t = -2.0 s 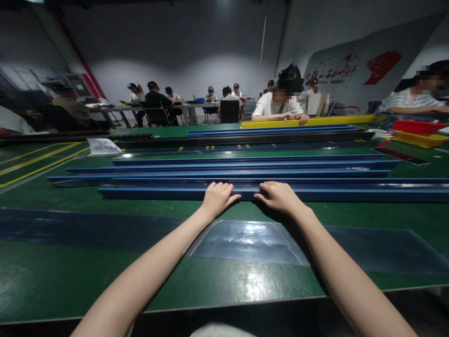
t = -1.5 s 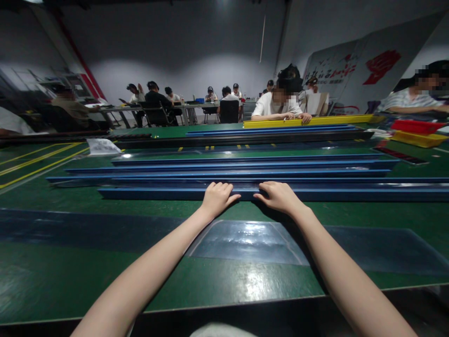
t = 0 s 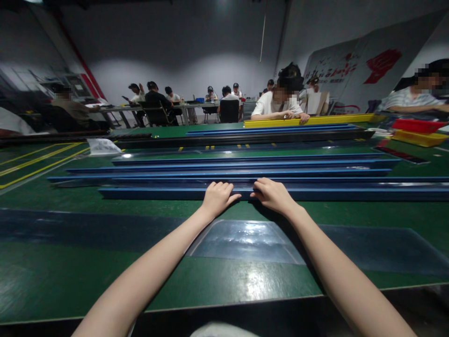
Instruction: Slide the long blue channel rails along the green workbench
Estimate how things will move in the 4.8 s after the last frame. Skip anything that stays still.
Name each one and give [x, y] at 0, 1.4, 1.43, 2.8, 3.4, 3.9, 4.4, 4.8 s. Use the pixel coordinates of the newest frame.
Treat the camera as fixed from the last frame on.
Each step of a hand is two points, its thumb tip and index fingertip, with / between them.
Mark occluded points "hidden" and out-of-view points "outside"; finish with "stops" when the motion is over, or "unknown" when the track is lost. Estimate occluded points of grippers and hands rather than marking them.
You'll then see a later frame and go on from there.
long blue channel rail: [253, 191] [272, 191] [273, 191] [292, 191] stops

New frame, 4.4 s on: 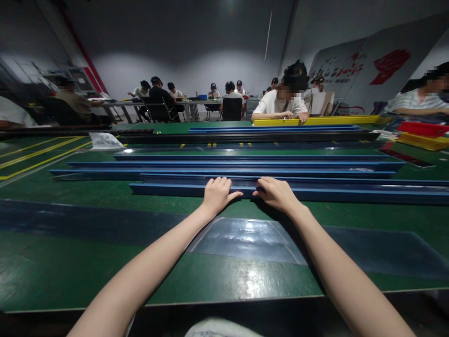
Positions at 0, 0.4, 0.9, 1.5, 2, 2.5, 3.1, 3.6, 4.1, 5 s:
right hand: [255, 192]/[259, 191] [255, 191]/[259, 191] [263, 192]/[268, 191] [254, 196]/[256, 190] stops

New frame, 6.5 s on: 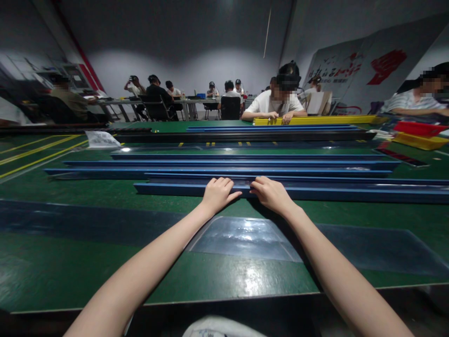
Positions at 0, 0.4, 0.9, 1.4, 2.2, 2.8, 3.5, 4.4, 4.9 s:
long blue channel rail: [300, 190] [300, 190] [303, 191] [314, 191] [313, 191] [313, 191] [317, 191] [326, 191] [326, 191]
right hand: [252, 190]/[253, 192] [253, 189]/[254, 192] [256, 189]/[258, 192] [267, 190]/[269, 192] [253, 192]/[255, 189] [252, 189]/[256, 193] [256, 188]/[260, 192] [253, 192]/[258, 191] [253, 191]/[259, 193]

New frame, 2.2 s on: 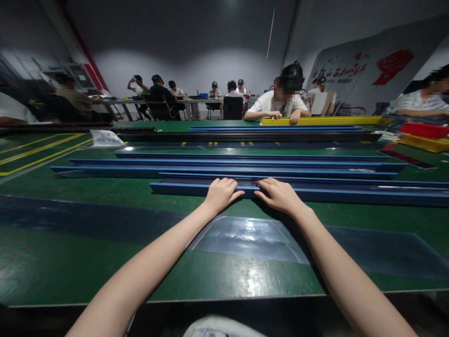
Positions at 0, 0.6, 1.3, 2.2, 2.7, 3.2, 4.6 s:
long blue channel rail: [317, 192] [317, 192] [321, 192] [331, 193] [331, 192] [330, 192] [339, 192]
right hand: [256, 193]/[258, 189] [255, 190]/[259, 193] [259, 189]/[263, 193] [256, 192]/[261, 192] [256, 191]/[262, 193] [256, 190]/[263, 193] [265, 192]/[271, 193]

